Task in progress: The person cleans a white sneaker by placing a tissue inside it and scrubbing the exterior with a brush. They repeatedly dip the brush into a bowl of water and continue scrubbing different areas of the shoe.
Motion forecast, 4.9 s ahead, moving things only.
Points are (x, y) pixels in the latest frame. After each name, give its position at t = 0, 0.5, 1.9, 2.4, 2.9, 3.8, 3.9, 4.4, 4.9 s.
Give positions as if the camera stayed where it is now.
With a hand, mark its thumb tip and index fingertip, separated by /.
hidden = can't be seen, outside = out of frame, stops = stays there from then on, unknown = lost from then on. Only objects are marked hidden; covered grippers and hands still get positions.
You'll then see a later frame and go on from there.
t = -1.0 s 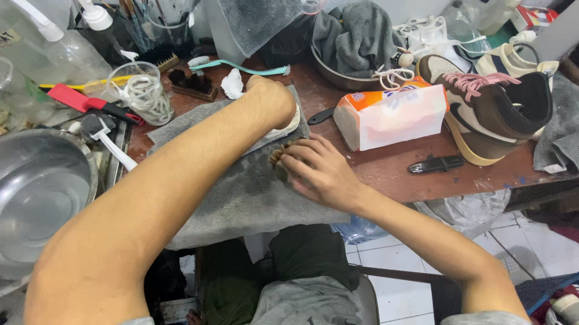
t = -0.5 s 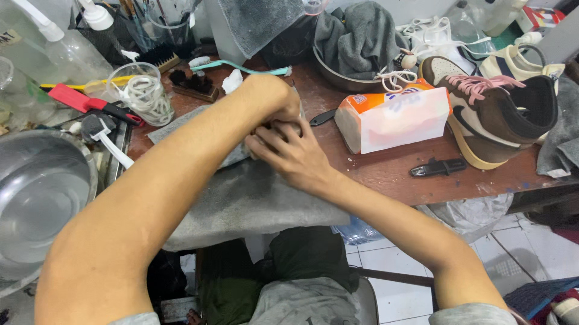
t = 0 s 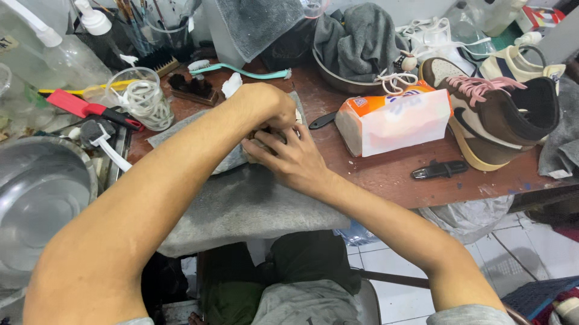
white sneaker: (242, 146) (253, 144) (247, 146) (246, 147) (233, 148) (203, 140) stops
wooden brush with brown bristles: (270, 141) (276, 162) (314, 178) (336, 183) (336, 183) (329, 187) (329, 183) (312, 151) (294, 119)
white tissue sheet: (404, 123) (404, 123) (404, 123) (404, 123) (400, 119) (250, 196) (237, 200) (235, 195) (260, 200)
left hand: (283, 136)/(275, 124) (289, 126)/(271, 128) (245, 107)/(253, 111) (252, 114)/(260, 119) (233, 116)/(243, 116) (215, 168)/(232, 159) (195, 170)/(214, 160) (208, 168)/(207, 150) (222, 201)/(242, 185)
right hand: (258, 153)/(243, 145) (269, 188)/(257, 177) (323, 188)/(309, 186) (378, 159)/(388, 138) (418, 114)/(414, 116) (347, 220)/(316, 179) (340, 197)/(324, 177) (280, 172)/(260, 114) (296, 181)/(282, 167)

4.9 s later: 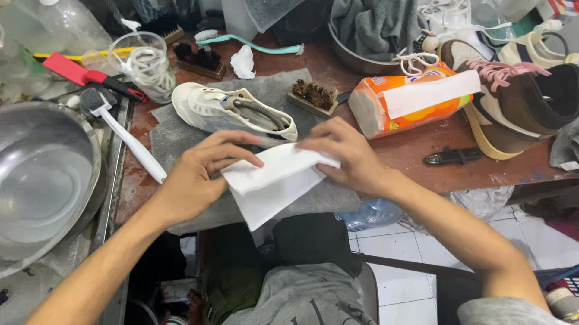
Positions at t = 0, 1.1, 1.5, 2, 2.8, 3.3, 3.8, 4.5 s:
white sneaker: (233, 112) (233, 112) (233, 112) (233, 112) (218, 106) (216, 109) (221, 111) (214, 108)
white tissue sheet: (276, 179) (292, 160) (299, 150) (298, 151) (296, 146) (296, 142) (283, 137) (278, 135)
left hand: (238, 178)/(260, 162) (256, 147)/(264, 137) (258, 133)/(266, 124) (258, 131)/(264, 126) (256, 130)/(262, 126) (255, 131)/(265, 103) (253, 133)/(263, 106) (255, 126)/(262, 101)
right hand: (312, 162)/(299, 146) (303, 143)/(304, 137) (320, 140)/(321, 137) (303, 179)/(297, 169) (283, 189)/(282, 165) (329, 123)/(322, 117) (300, 104)/(294, 100) (282, 153)/(295, 95)

